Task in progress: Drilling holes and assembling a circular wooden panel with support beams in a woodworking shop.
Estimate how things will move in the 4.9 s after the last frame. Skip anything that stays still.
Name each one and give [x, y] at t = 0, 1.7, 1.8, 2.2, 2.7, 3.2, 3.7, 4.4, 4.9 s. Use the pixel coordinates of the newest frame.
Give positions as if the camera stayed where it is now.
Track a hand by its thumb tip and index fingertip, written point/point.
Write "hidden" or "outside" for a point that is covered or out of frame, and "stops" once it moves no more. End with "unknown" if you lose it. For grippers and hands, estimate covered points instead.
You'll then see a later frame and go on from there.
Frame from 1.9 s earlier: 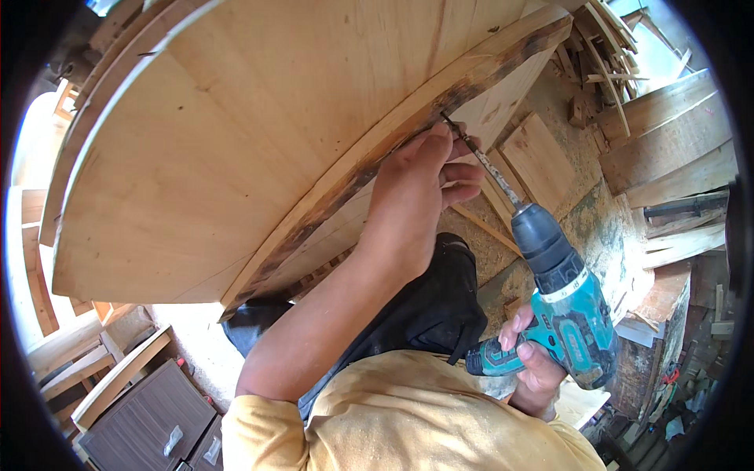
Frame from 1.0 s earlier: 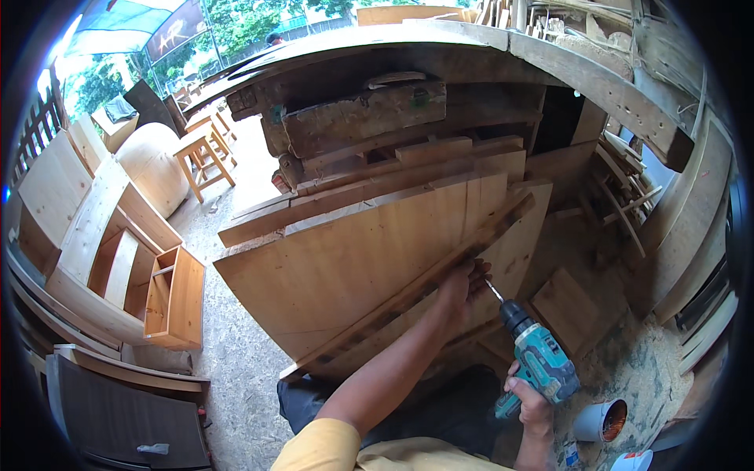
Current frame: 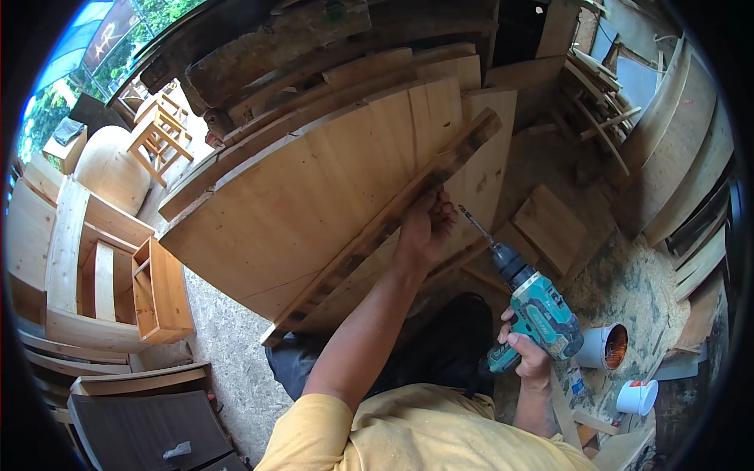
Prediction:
teal cordless drill: [538, 311] [542, 318] [545, 323] [530, 365] [511, 372] [508, 380] [505, 389] hidden hidden
long wooden strip: [391, 220] [355, 316] [355, 316] [365, 316] [376, 325] [528, 325] [645, 271] [542, 265] hidden
large wooden panel with attached beam: [330, 206] [330, 206] [330, 206] [330, 206] [330, 206] [330, 206] [353, 221] [343, 214] [356, 248]
left hand: [432, 191]/[441, 189] [193, 8]/[191, 6] [215, 45]/[209, 46] [335, 333]/[336, 317] [352, 339]/[344, 328] [338, 326]/[324, 309] [195, 248]/[201, 241] [199, 238]/[212, 235] [229, 297]/[232, 285]
right hand: [513, 337]/[516, 306] [522, 337]/[530, 314] [525, 337]/[532, 315] [531, 361]/[526, 353] [507, 367]/[511, 365] [557, 302]/[554, 307] [624, 259]/[624, 263] [559, 227]/[573, 211] [297, 217]/[301, 169]

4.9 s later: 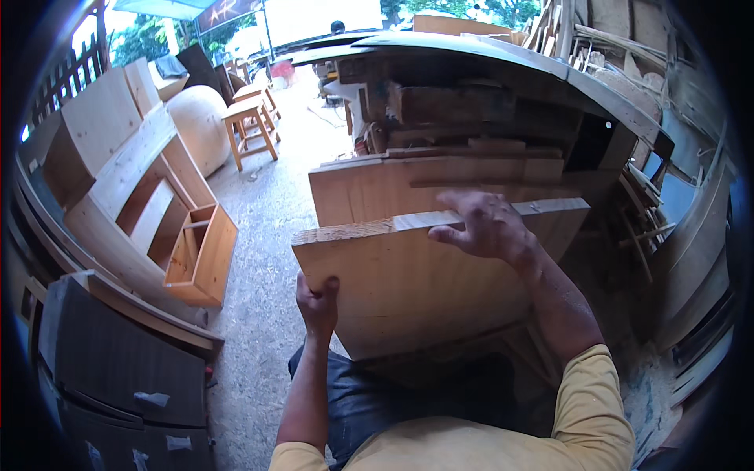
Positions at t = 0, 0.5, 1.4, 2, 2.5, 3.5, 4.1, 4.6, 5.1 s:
teal cordless drill: hidden hidden hidden hidden hidden hidden [610, 303] [624, 316] hidden
large wooden panel with attached beam: [430, 283] [438, 270] [424, 283] [425, 283] [445, 318] [445, 301] [461, 311] [454, 308] hidden
left hand: [329, 276]/[324, 271] [337, 305]/[341, 318] [415, 249]/[364, 249] [242, 314]/[243, 307] [285, 302]/[295, 276] [255, 307]/[280, 284] [284, 328]/[292, 300] [261, 301]/[273, 287] [104, 98]/[144, 107]
right hand: [441, 227]/[451, 196] [499, 234]/[524, 207] [565, 245]/[554, 255] [578, 234]/[567, 224] [547, 328]/[554, 314] [496, 446]/[492, 448] [602, 315]/[595, 305] [612, 340]/[605, 330] unknown

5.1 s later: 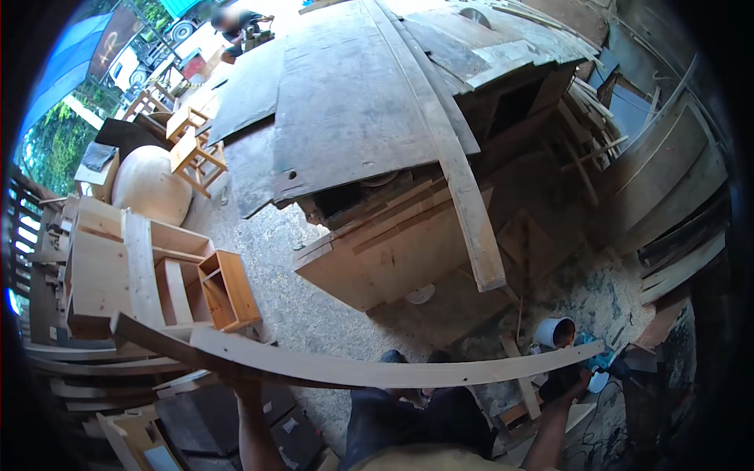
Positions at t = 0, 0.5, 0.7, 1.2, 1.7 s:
teal cordless drill: [593, 360] [700, 296] [708, 163] [578, 40] [602, 85]
large wooden panel with attached beam: [401, 374] [340, 236] [314, 139] [354, 148] [347, 165]
left hand: [225, 361]/[234, 340] [108, 193]/[141, 166] [144, 101]/[177, 88] [214, 76]/[234, 90] [273, 73]/[288, 86]
right hand: [585, 369]/[571, 348] [697, 289]/[688, 279] [698, 145]/[690, 145] [554, 33]/[550, 42] [580, 75]/[580, 87]

